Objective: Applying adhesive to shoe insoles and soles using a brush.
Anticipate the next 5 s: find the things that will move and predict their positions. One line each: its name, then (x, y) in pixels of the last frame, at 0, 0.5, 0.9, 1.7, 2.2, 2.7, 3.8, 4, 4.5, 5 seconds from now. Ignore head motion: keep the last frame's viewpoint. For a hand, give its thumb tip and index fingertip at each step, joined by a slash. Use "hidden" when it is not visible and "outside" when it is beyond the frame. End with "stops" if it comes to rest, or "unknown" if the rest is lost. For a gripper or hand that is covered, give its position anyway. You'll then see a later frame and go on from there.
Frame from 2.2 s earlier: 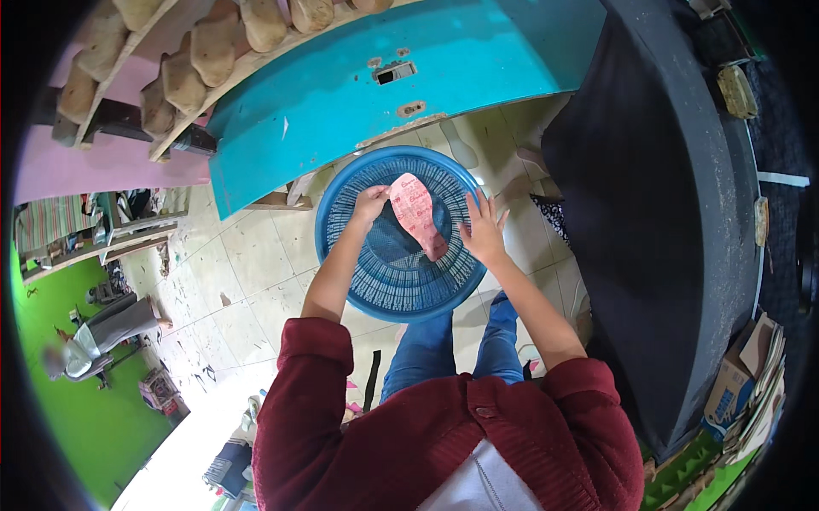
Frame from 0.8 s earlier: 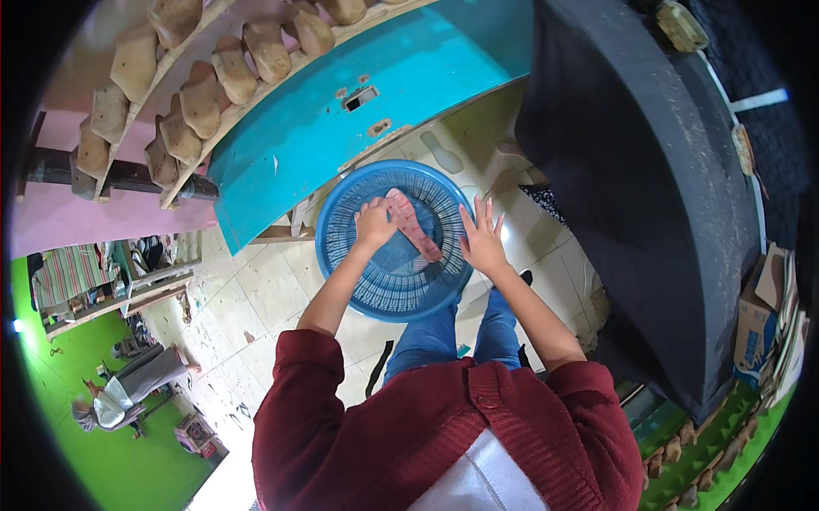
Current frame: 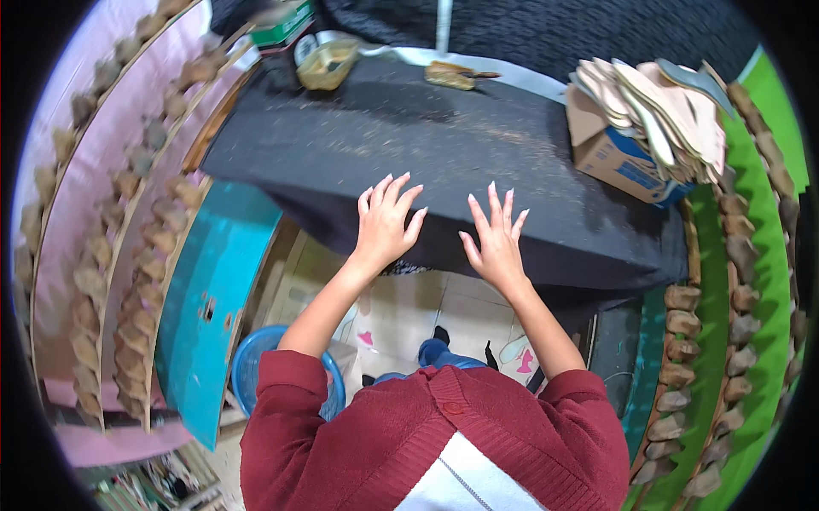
cream insole with red print: (655, 105) (655, 105) (655, 105) (662, 102) (563, 84) (432, 137) (425, 140) stops
left hand: (420, 213)/(419, 189) (552, 151)/(557, 126) (592, 76)/(579, 56) (606, 49)/(604, 47) (471, 82)/(463, 56) (366, 150)/(366, 143) (381, 165)/(376, 121) (382, 162)/(377, 119) unknown
right hand: (466, 236)/(474, 198) (610, 187)/(620, 167) (689, 171)/(704, 163) (687, 164)/(705, 156) (614, 160)/(630, 138) (485, 164)/(490, 150) (494, 81)/(505, 85) (492, 73)/(492, 78) (482, 66)/(483, 64) (493, 69)/(492, 68)

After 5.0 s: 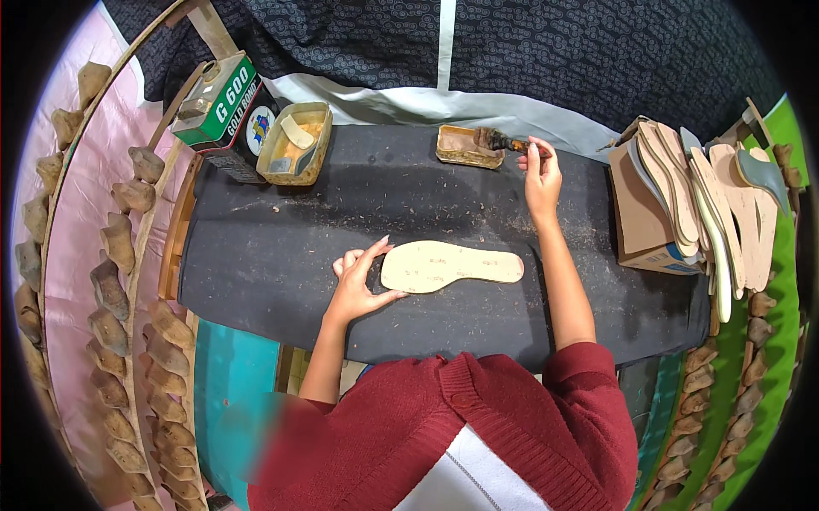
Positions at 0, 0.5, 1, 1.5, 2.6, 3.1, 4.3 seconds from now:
glue brush with red handle: (509, 144) (516, 162) (440, 249) (493, 247) (447, 240) (442, 235) (538, 264)
right hand: (531, 147)/(528, 139) (552, 167)/(537, 165) (480, 238)/(468, 237) (531, 237)/(524, 235) (478, 226)/(472, 225) (469, 217)/(465, 218) (561, 251)/(562, 249)

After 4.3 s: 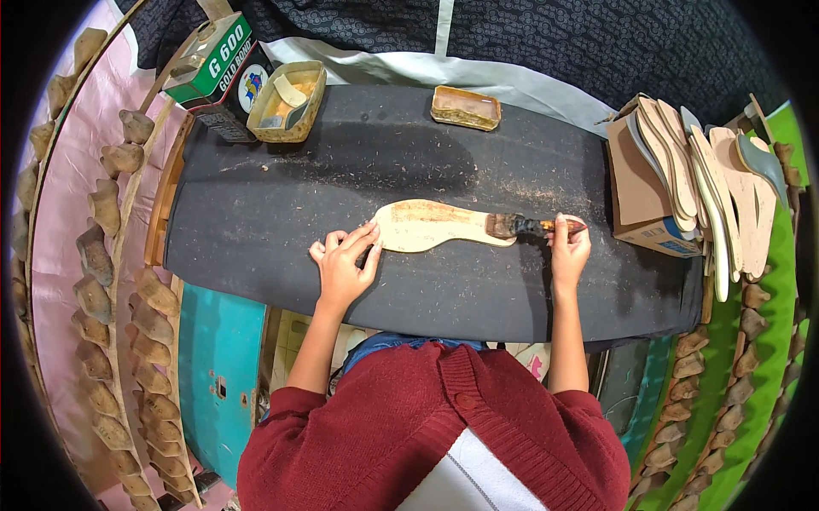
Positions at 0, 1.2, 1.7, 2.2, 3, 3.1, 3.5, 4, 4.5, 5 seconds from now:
glue brush with red handle: (534, 226) (545, 229) (539, 229) (511, 213) (556, 223) (541, 220) (538, 222) (554, 231) (552, 238) (553, 242)
right hand: (557, 217)/(557, 216) (569, 221)/(569, 221) (565, 218)/(564, 219) (524, 193)/(529, 192) (577, 210)/(578, 212) (566, 208)/(565, 209) (562, 210)/(562, 213) (578, 218)/(578, 221) (577, 225)/(577, 226) (576, 232)/(576, 233)

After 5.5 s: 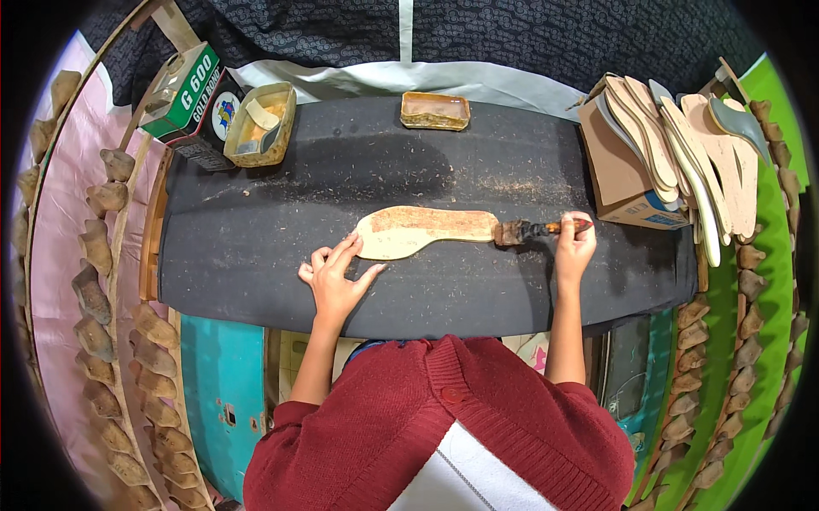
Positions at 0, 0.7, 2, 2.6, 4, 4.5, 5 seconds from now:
glue brush with red handle: (540, 230) (481, 97) (436, 202) (430, 220) (452, 230) (425, 240) (415, 249)
left hand: (377, 269)/(359, 243) (385, 263)/(348, 224) (333, 237)/(353, 238) (338, 237)/(355, 239) (346, 237)/(359, 241) stops
right hand: (566, 216)/(566, 217) (495, 81)/(498, 87) (467, 181)/(463, 187) (453, 203)/(454, 202) (475, 210)/(476, 210) (441, 221)/(444, 220) (423, 241)/(428, 237)

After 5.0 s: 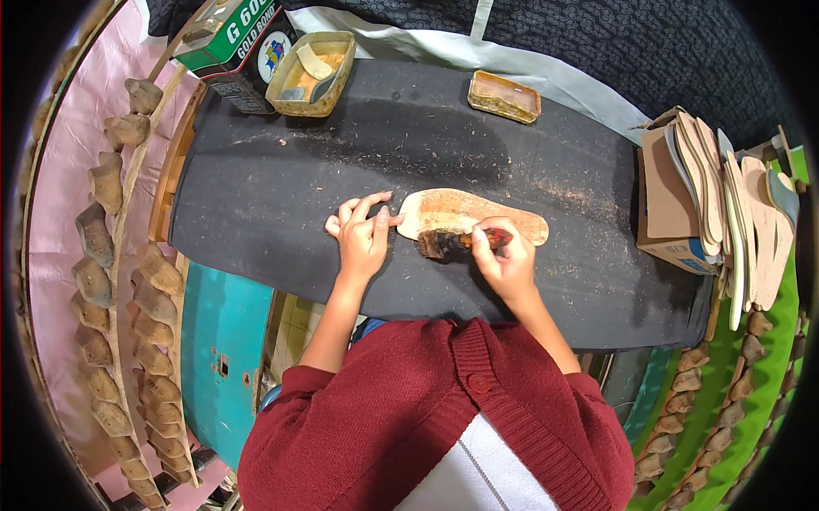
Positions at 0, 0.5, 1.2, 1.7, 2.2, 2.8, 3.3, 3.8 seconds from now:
glue brush with red handle: (465, 240) (485, 231) (503, 220) (538, 230) (528, 228) (539, 229) (516, 220) (523, 223)
right hand: (475, 235)/(481, 231) (500, 219)/(505, 215) (523, 206)/(527, 206) (561, 217)/(561, 220) (548, 212)/(550, 214) (562, 214)/(561, 216) (533, 207)/(536, 210) (538, 215)/(543, 216)

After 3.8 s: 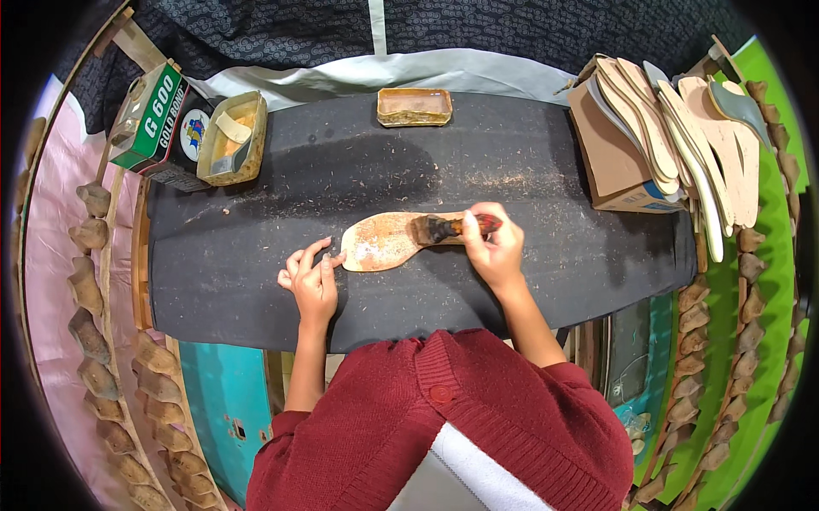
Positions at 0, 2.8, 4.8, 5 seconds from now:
glue brush with red handle: (454, 227) (524, 230) (456, 97) (453, 97)
right hand: (467, 215)/(473, 214) (555, 208)/(555, 210) (479, 83)/(479, 91) (472, 84)/(473, 92)

